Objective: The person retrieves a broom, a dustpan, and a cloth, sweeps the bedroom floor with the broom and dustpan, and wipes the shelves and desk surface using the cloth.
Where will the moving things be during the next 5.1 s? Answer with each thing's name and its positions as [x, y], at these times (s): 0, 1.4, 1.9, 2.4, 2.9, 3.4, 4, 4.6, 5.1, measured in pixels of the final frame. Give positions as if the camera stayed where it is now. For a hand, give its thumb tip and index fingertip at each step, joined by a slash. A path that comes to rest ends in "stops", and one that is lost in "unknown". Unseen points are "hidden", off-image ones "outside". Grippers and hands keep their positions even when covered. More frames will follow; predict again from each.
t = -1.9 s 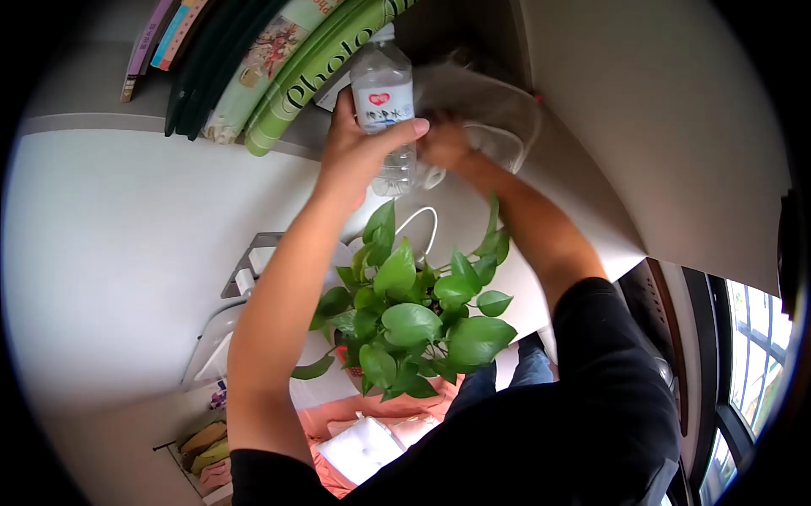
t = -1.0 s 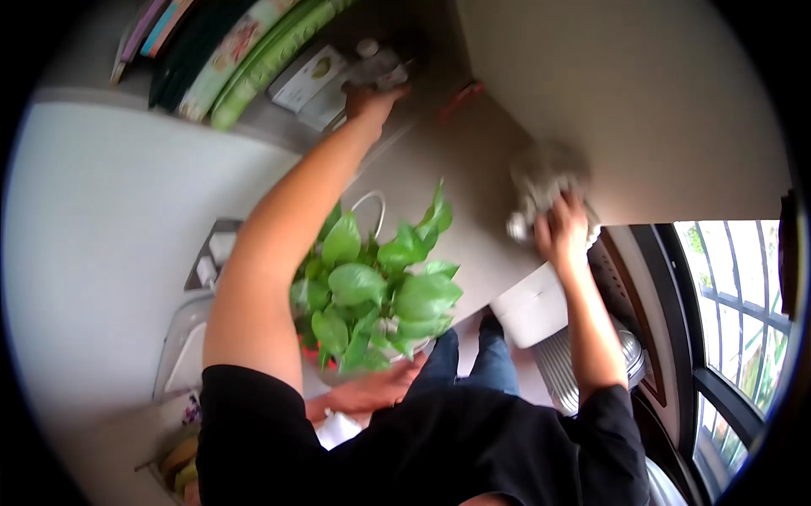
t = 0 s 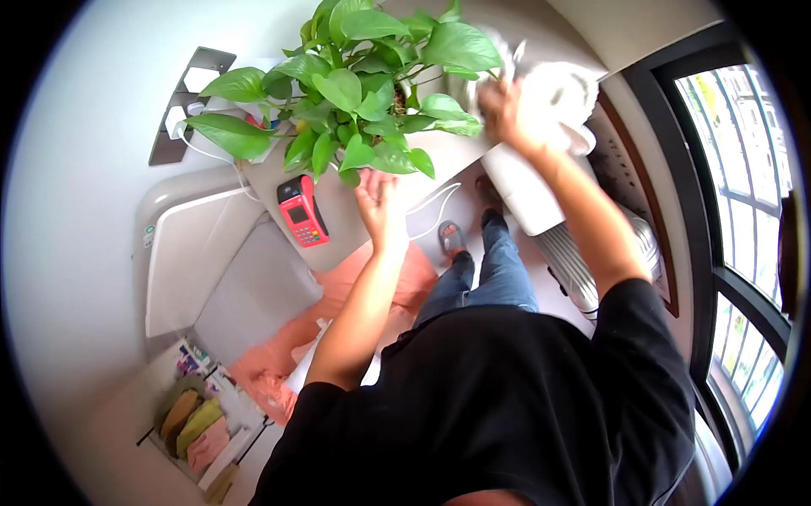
cream knitted cloth: [545, 101] [598, 64] [411, 59] [451, 122] [383, 34] [322, 75] [308, 79] [345, 84] [387, 116]
potted green plant: [357, 95] outside outside stops
white table lamp: [275, 88] [275, 88] [275, 88] [283, 90] [305, 151] [316, 154] [335, 159] [255, 271] [313, 213]
left hand: [386, 176]/[369, 169] [471, 19]/[473, 19] [291, 147]/[289, 146] [320, 92]/[295, 91] [338, 159]/[321, 152] [367, 157]/[335, 150] [386, 175]/[355, 156] [330, 263]/[286, 242] [373, 246]/[348, 200]
right hand: [491, 106]/[480, 86] [592, 76]/[594, 64] [399, 78]/[403, 67] [456, 151]/[449, 138] [366, 45]/[368, 36] [313, 105]/[302, 98] [299, 92]/[306, 81] [317, 108]/[320, 98] [376, 148]/[361, 139]

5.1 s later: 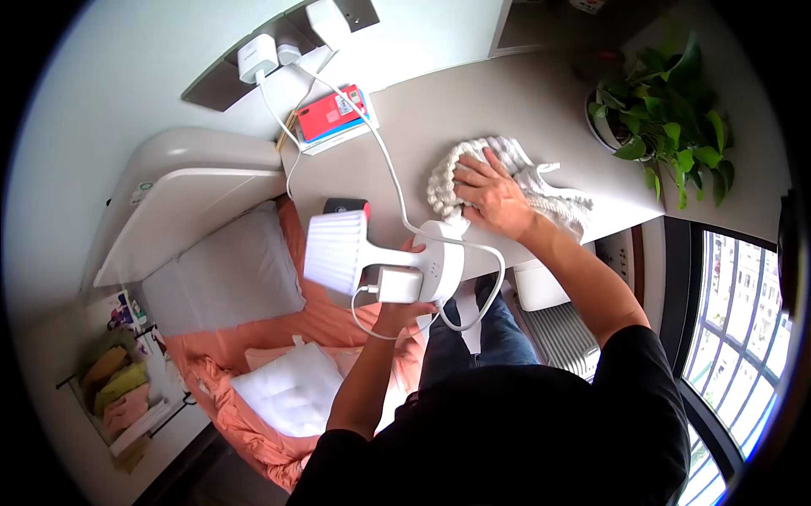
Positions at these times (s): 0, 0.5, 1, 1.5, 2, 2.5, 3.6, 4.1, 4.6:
cream knitted cloth: [497, 181] [518, 258] [534, 266] [545, 251] [563, 254] [589, 298] [377, 259] [449, 245] [468, 240]
white table lamp: [383, 257] [351, 219] [417, 87] [487, 107] [519, 97] [530, 105] stops
red card payment terminal: [346, 209] [346, 209] [346, 209] [346, 209] [346, 209] [346, 209] [318, 363] [380, 237] [447, 107]
left hand: [438, 314]/[413, 247] [414, 251]/[388, 210] [476, 124]/[447, 97] [536, 153]/[508, 122] [538, 147]/[497, 114] [430, 234]/[357, 212] [340, 377]/[295, 356] [394, 268]/[336, 227] [446, 123]/[376, 103]
right hand: [469, 207]/[458, 190] [535, 253]/[529, 243] [531, 259]/[523, 247] [549, 251]/[554, 231] [568, 259]/[570, 247] [596, 309]/[605, 287] [366, 279]/[359, 265] [437, 262]/[437, 250] [462, 263]/[465, 248]

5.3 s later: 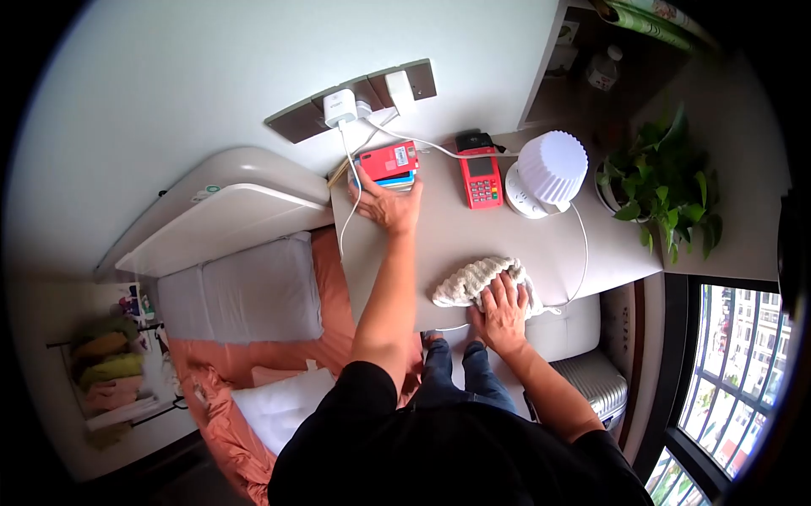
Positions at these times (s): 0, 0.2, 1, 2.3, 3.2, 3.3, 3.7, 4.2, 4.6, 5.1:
cream knitted cloth: [484, 283] [491, 279] [390, 224] [419, 229] [408, 206] [417, 212] [428, 226] [435, 215] [409, 180] [495, 236]
stack of red and blue phones on a white box: [388, 166] [391, 205] [390, 287] [385, 292] stops
thin wooden sticks: [338, 172] [338, 172] [338, 172] [338, 172] [313, 227] [319, 221] [349, 163] [340, 163] [334, 163] [332, 163]
left hand: [417, 180]/[354, 168] [412, 230]/[357, 206] [414, 329]/[359, 291] [320, 202]/[319, 189] [310, 229]/[307, 219] [320, 220]/[316, 211] [355, 168]/[348, 164] [348, 165]/[340, 164] [343, 168]/[336, 167] [345, 170]/[333, 165]
right hand: [474, 311]/[486, 287] [489, 296]/[496, 276] [385, 235]/[374, 220] [413, 231]/[406, 213] [388, 201]/[388, 189] [394, 204]/[394, 193] [416, 221]/[417, 213] [423, 206]/[425, 194] [389, 189]/[390, 177] [488, 240]/[487, 222]

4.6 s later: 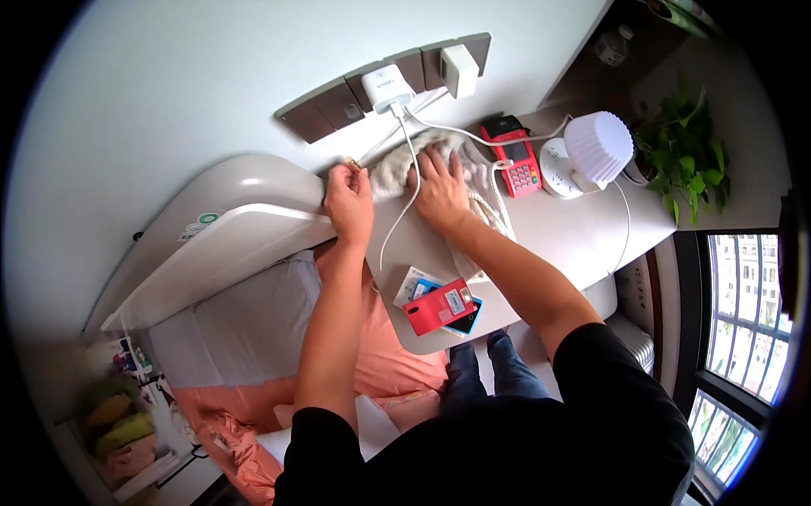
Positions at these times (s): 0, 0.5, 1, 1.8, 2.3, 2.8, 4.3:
cream knitted cloth: [441, 175] [552, 223] [496, 203] [453, 223] [521, 251] [501, 270] [523, 295]
stack of red and blue phones on a white box: [438, 305] [438, 305] [438, 305] [440, 303] [418, 197] [410, 171] [410, 171]
left hand: [364, 169]/[355, 170] [366, 171]/[349, 167] [335, 259]/[332, 254] [464, 338]/[439, 296] [462, 233]/[417, 185] [584, 251]/[579, 240] [436, 196]/[430, 198]
right hand: [420, 188]/[419, 174] [545, 229]/[542, 211] [493, 219]/[493, 205] [453, 256]/[445, 252] [498, 275]/[490, 259] [488, 313]/[485, 292] [517, 300]/[513, 291]

